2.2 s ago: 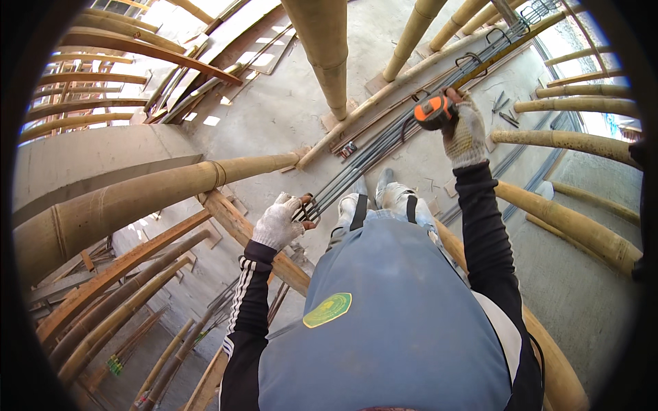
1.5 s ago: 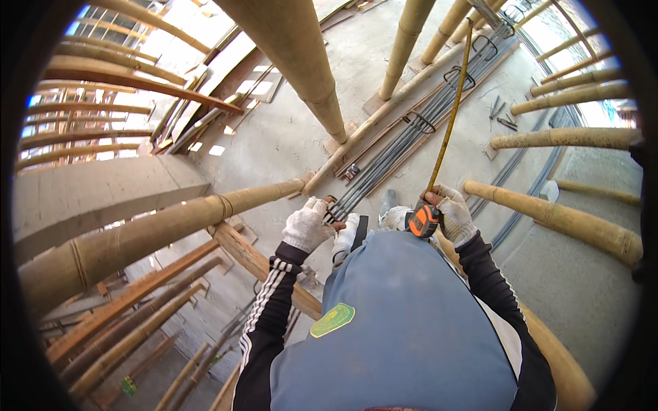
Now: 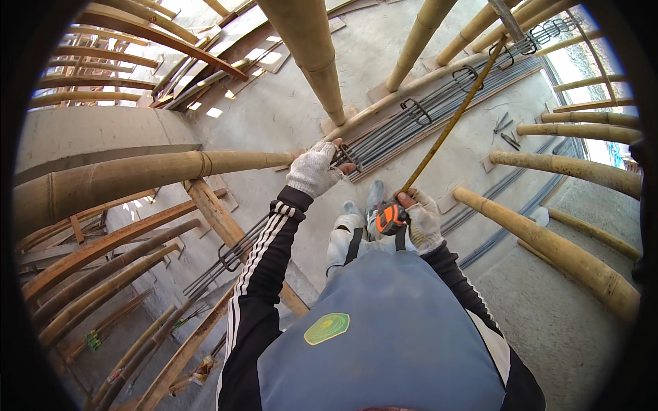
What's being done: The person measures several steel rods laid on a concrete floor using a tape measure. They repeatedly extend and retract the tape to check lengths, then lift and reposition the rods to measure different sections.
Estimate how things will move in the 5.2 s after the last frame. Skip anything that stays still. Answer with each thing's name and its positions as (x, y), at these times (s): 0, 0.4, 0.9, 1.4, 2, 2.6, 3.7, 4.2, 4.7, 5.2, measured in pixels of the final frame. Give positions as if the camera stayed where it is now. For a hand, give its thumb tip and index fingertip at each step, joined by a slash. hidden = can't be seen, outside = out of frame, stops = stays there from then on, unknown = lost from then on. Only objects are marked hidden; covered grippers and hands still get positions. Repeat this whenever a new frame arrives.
orange and black tape measure: (390, 218) (335, 264) (316, 275) (311, 271) (306, 267) (302, 266) (297, 262) (306, 275) (328, 253) (327, 255)
left hand: (351, 167)/(338, 141) (344, 157)/(337, 141) (355, 164)/(336, 135) (363, 175)/(333, 140) (357, 177)/(330, 145) (356, 178)/(333, 141) (357, 174)/(341, 136) (357, 119)/(354, 109) (411, 102)/(408, 93) (408, 100)/(403, 92)
right hand: (401, 195)/(396, 195) (342, 244)/(337, 243) (322, 257)/(316, 255) (319, 252)/(313, 251) (316, 247)/(311, 248) (313, 246)/(308, 247) (308, 244)/(303, 244) (314, 256)/(307, 255) (341, 236)/(334, 235) (339, 237)/(334, 238)

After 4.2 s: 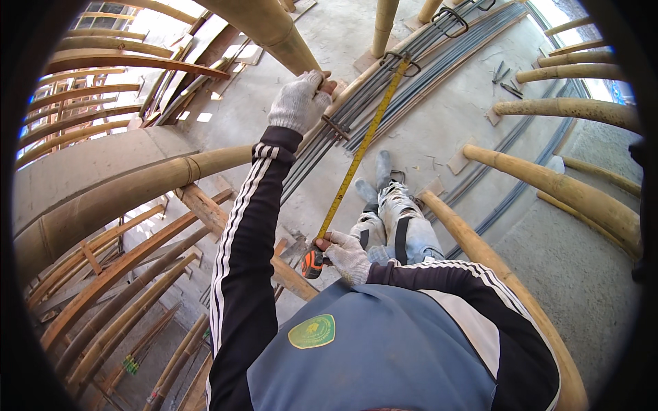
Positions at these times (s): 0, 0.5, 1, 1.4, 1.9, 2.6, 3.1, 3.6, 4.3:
orange and black tape measure: (314, 262) (332, 235) (332, 237) (312, 247) (295, 250) (285, 244) (283, 242) (282, 241) (307, 249)
left hand: (334, 84)/(328, 74) (391, 55)/(387, 48) (386, 53)/(380, 47) (318, 175)/(314, 165) (302, 214)/(301, 206) (280, 205)/(283, 199) (271, 206)/(275, 202) (270, 206)/(275, 202) (314, 136)/(305, 126)
right hand: (318, 240)/(312, 241) (342, 214)/(335, 215) (342, 216)/(337, 218) (318, 225)/(313, 225) (303, 229)/(297, 228) (296, 223)/(290, 225) (293, 220)/(289, 222) (292, 219)/(288, 220) (315, 226)/(311, 226)

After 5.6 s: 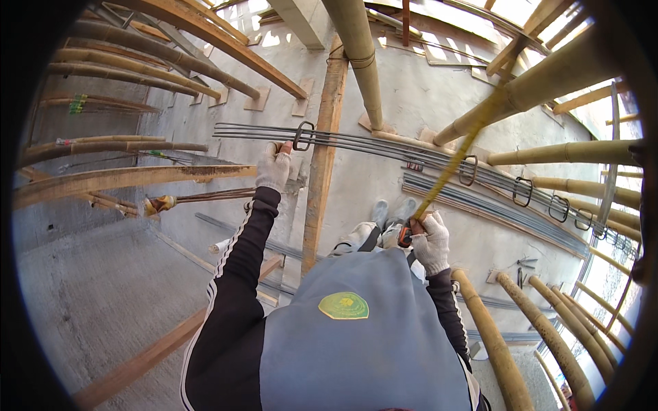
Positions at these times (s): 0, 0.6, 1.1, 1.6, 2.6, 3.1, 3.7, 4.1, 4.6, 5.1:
orange and black tape measure: (405, 236) (392, 229) (394, 226) (381, 163) hidden hidden hidden hidden hidden hidden
bundle of long steel rods: (427, 159) (427, 159) (427, 159) (427, 159) (418, 161) (389, 154) (396, 160) (404, 161) (414, 162) (413, 154)
rectangular steel stirrups: (303, 136) (303, 136) (303, 136) (303, 136) (303, 136) (298, 142) (318, 139) (328, 142) (353, 149) (358, 148)
left hand: (290, 142)/(287, 150) (314, 126)/(336, 126) (372, 166)/(376, 175) (263, 150)/(273, 152) (258, 126)/(273, 122) (251, 125)/(268, 120) (245, 124)/(263, 118) (245, 124)/(262, 117) (252, 126)/(268, 121) (256, 129)/(272, 123)
right hand: (415, 221)/(416, 220) (386, 215)/(386, 213) (386, 202)/(374, 199) (366, 143)/(362, 137) (320, 164)/(317, 156) (301, 137)/(298, 135) (326, 132)/(316, 131) (336, 134)/(321, 133) (360, 143)/(349, 143) (365, 146)/(362, 149)

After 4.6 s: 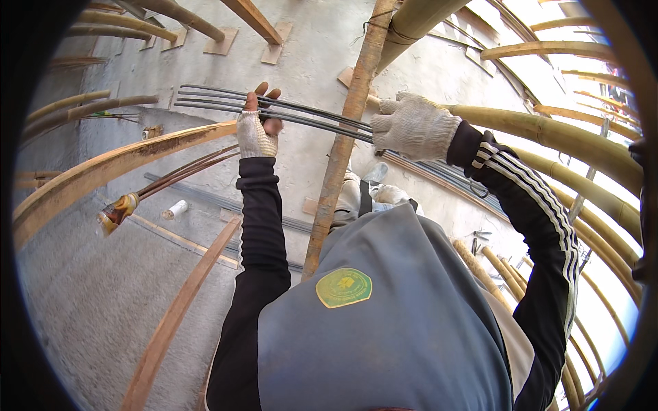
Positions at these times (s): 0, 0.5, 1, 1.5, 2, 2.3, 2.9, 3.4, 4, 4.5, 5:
orange and black tape measure: hidden hidden hidden (437, 138) (437, 194) (411, 194) (387, 197) (393, 210) (383, 229) (322, 211) (313, 169)
bundle of long steel rods: (432, 161) (430, 151) (433, 157) (449, 167) stops
rectangular steel stirrups: (380, 144) (387, 144) (392, 144) (398, 145) stops
left hand: (245, 93)/(264, 86) (247, 95)/(266, 88) (245, 97)/(264, 88) (245, 119)/(258, 118) (429, 220)/(441, 176) (404, 208)/(416, 178) (374, 205)/(391, 184) (392, 227)/(392, 200) (398, 210)/(398, 207) (348, 206)/(339, 206) (334, 166)/(327, 161)
right hand: (395, 144)/(383, 141) (397, 144)/(392, 147) (404, 154)/(401, 153) (438, 144)/(437, 133) (461, 175)/(442, 166) (438, 186)/(420, 176) (456, 198)/(452, 195) (446, 196)/(438, 191) (438, 198)/(433, 192) (467, 192)/(464, 187) (471, 192)/(469, 188)

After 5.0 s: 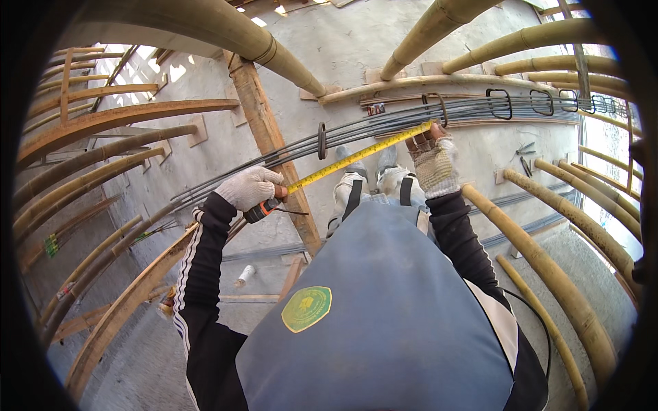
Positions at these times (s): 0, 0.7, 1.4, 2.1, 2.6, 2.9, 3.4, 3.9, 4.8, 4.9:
orange and black tape measure: (262, 209) (262, 177) (261, 175) (266, 169) (266, 169) (267, 169) (268, 169) (284, 183) (444, 175) (445, 176)
rectangular steel stirrups: (322, 141) (322, 141) (341, 138) (360, 132) (355, 132) stops
left hand: (281, 195)/(279, 192) (288, 164)/(284, 170) (286, 162)/(283, 168) (290, 158)/(285, 164) (292, 158)/(288, 161) (288, 156)/(286, 162) (288, 155)/(289, 160) (300, 154)/(304, 162) (449, 161)/(452, 149) (451, 165)/(454, 152)
right hand: (435, 127)/(432, 124) (331, 165)/(331, 155) (336, 158)/(333, 156) (359, 150)/(359, 149) (358, 151)/(360, 145) (357, 153)/(359, 148) (358, 153)/(360, 144) (382, 162)/(386, 144) (434, 187)/(427, 148) (437, 189)/(429, 150)

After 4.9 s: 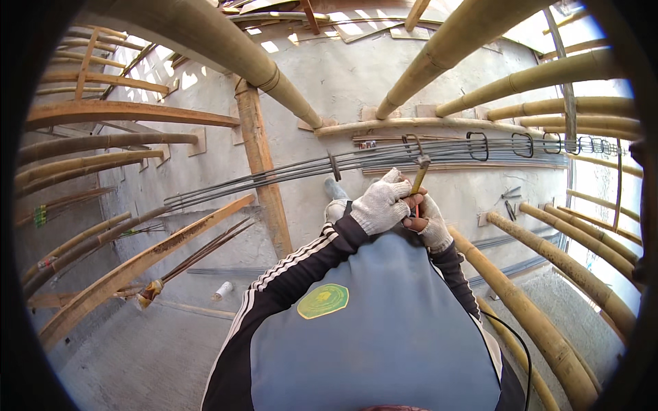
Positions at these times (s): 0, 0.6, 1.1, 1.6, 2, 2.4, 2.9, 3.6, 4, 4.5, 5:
orange and black tape measure: (414, 211) (424, 218) (434, 236) (373, 206) (365, 212) (373, 211) (372, 213) (366, 215) (369, 214) (373, 221) (321, 221)
left hand: (420, 200)/(424, 189) (418, 208)/(418, 198) (395, 216)/(395, 211) (382, 186)/(392, 207) (375, 196)/(384, 213) (382, 196)/(388, 212) (383, 198)/(389, 213) (376, 199)/(381, 213) (382, 196)/(385, 206) (390, 205)/(388, 218) (329, 201)/(343, 211)
right hand: (405, 222)/(404, 187) (418, 225)/(420, 203) (450, 228)/(441, 223) (413, 171)/(421, 165) (402, 123)/(406, 119) (409, 129)/(411, 127) (417, 178)/(423, 167) (416, 177)/(422, 171) (406, 193)/(411, 189) (406, 206)/(409, 200) (338, 197)/(335, 180)

